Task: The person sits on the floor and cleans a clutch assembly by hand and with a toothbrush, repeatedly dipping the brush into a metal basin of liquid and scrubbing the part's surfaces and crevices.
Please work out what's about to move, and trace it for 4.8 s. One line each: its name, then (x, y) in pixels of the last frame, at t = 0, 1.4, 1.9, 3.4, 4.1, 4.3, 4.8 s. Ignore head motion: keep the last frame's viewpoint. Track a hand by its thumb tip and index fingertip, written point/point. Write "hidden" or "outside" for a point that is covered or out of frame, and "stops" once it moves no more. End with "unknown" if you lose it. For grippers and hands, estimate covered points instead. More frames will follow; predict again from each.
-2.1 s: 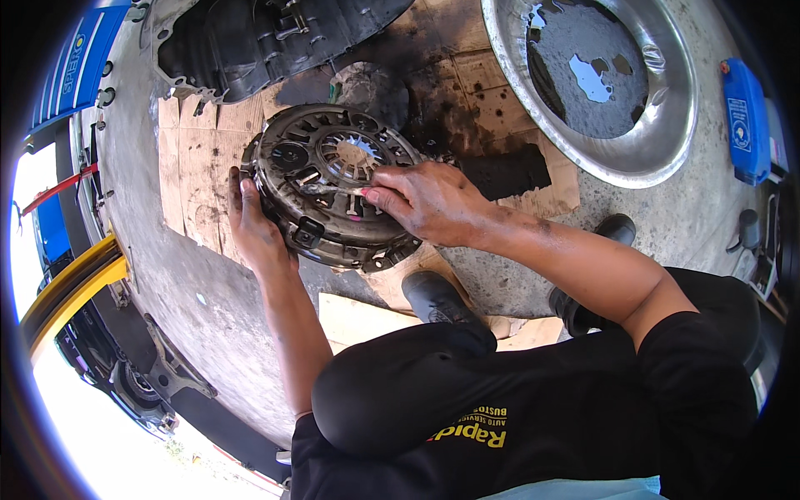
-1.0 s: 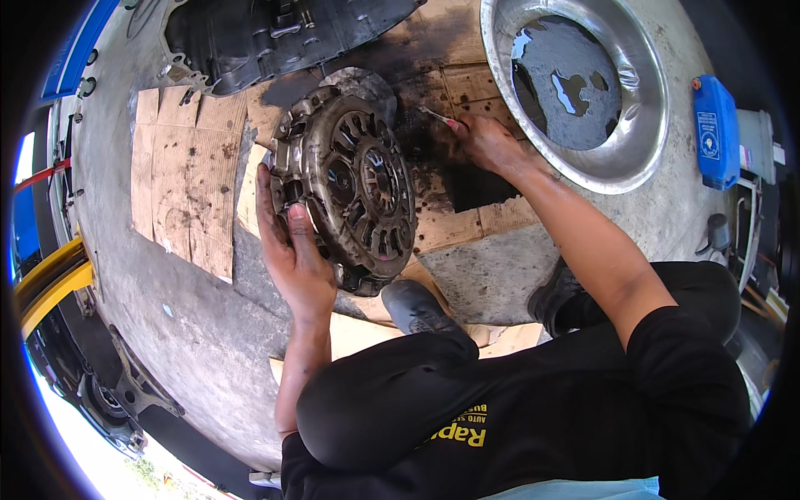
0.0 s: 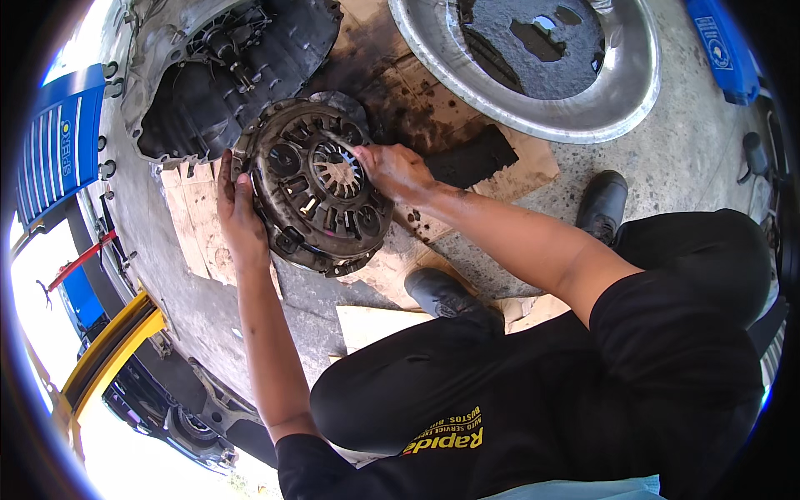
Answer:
greasy toothbrush: (346, 145) hidden hidden (304, 115) (310, 107) (333, 103) (328, 102)
left hand: (239, 174)/(231, 152) (246, 190)/(233, 162) (248, 180)/(236, 150) (249, 168)/(242, 139) (243, 180)/(235, 150) stops
right hand: (356, 147)/(367, 162) (280, 114)/(262, 100) (348, 103)/(343, 92) (311, 97)/(314, 83) (318, 91)/(315, 69) (348, 95)/(352, 78) (343, 95)/(350, 87)

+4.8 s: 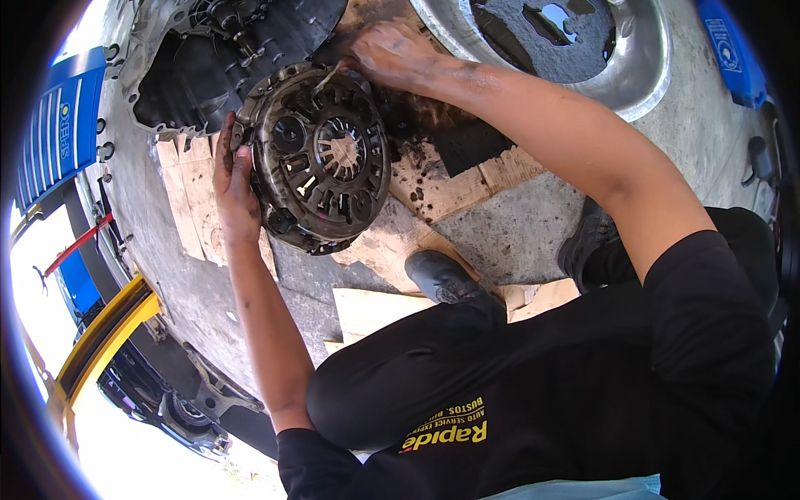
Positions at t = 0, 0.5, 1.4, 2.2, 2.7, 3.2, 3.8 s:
greasy toothbrush: (332, 74) (316, 76) (351, 77) (352, 79) (352, 81) (355, 80) (359, 78)
right hand: (348, 66)/(355, 60) (329, 58)/(328, 45) (356, 73)/(379, 67) (340, 64)/(338, 61) (381, 69)/(365, 74) (378, 53)/(370, 45) (371, 73)/(395, 70)

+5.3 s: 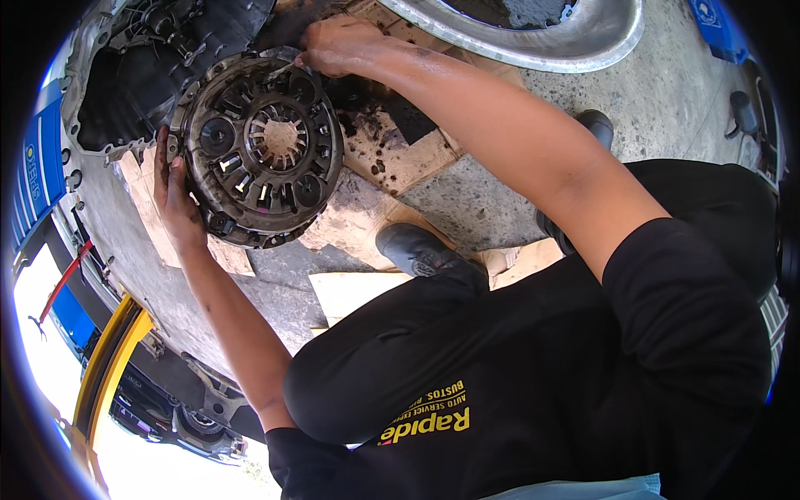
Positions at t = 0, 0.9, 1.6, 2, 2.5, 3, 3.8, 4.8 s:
greasy toothbrush: (288, 67) (301, 81) (297, 77) (285, 77) (268, 78) (250, 80) outside (339, 95)
left hand: (175, 156)/(170, 126) (179, 133)/(174, 100) (174, 147)/(169, 118) (179, 139)/(175, 107) (180, 146)/(176, 114) (178, 137)/(175, 103) (174, 152)/(168, 120) (172, 149)/(169, 117)
right hand: (301, 59)/(318, 46) (308, 89)/(328, 114) (309, 49)/(316, 47) (314, 2)/(322, 8) (293, 44)/(298, 45) (236, 38)/(248, 37) outside (359, 90)/(368, 84)

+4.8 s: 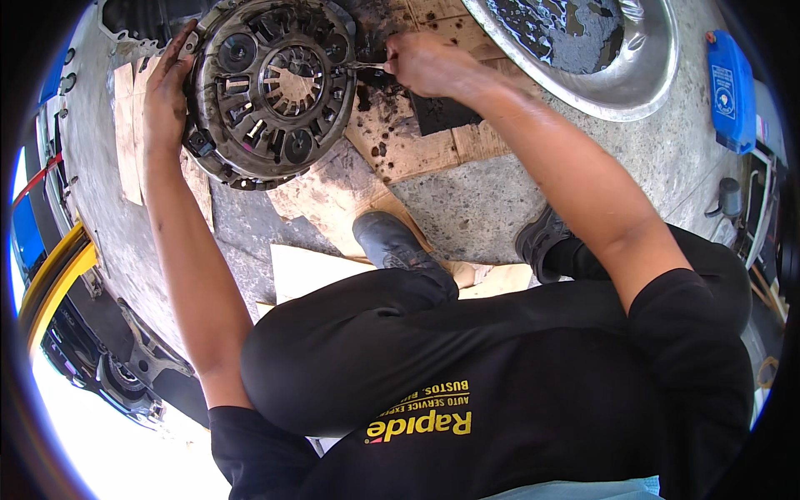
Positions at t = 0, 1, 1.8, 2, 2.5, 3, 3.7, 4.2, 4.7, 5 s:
greasy toothbrush: (368, 65) (330, 48) (354, 65) (347, 73) (371, 84) (358, 75) (345, 94) (351, 91) (348, 113) (345, 117)
left hand: (185, 57)/(195, 25) (182, 51)/(192, 20) (189, 35)/(200, 1) (183, 48)/(191, 15) (189, 48)/(199, 14) (188, 49)/(200, 16) (189, 48)/(200, 20) (189, 44)/(201, 12) (185, 51)/(196, 22) (187, 53)/(198, 24)
right hand: (390, 66)/(399, 64) (350, 52)/(350, 52) (364, 68)/(367, 68) (364, 75)/(359, 70) (386, 85)/(392, 79) (377, 70)/(362, 69) (375, 98)/(368, 91) (370, 88)/(374, 85) (367, 116)/(371, 114) (358, 118)/(364, 124)

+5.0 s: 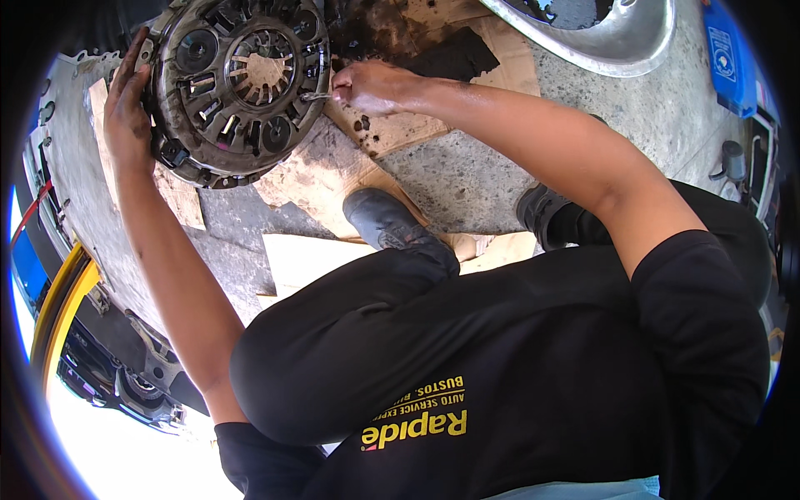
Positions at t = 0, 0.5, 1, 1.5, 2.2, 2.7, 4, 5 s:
greasy toothbrush: (320, 96) (308, 103) (299, 130) (292, 134) (297, 131) (297, 127) outside hidden
left hand: (139, 65)/(148, 32) (153, 48)/(156, 11) (154, 65)/(149, 48) (143, 88)/(147, 77) (154, 75)/(158, 63) (153, 75)/(154, 62) (161, 38)/(168, 26) (138, 89)/(145, 77)
right hand: (334, 96)/(341, 101) (329, 109)/(332, 107) (325, 154)/(320, 147) (305, 144)/(309, 150) (300, 139)/(303, 149) (310, 137)/(309, 138) outside outside

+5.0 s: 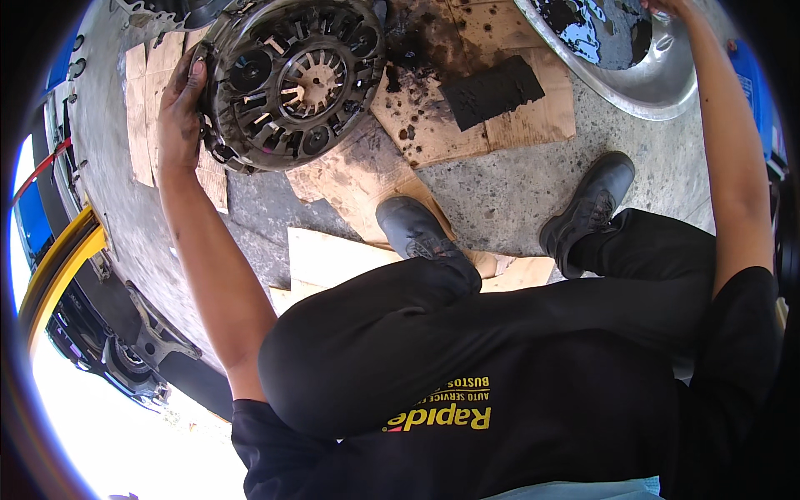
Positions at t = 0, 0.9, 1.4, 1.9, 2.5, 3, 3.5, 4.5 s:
round metal clutch assembly: (294, 80) (307, 59) (303, 53) (302, 55) (312, 53) (314, 47) (310, 52) (299, 54)
greasy toothbrush: hidden (332, 66) (316, 77) (340, 38) (318, 91) (313, 92) (342, 40) (337, 4)
left hand: (197, 60)/(202, 51) outside outside outside outside outside outside outside
right hand: outside (339, 84)/(334, 105) (347, 66)/(333, 48) (363, 50)/(369, 49) (338, 108)/(342, 115) (330, 107)/(325, 126) (361, 55)/(364, 64) (347, 26)/(345, 46)

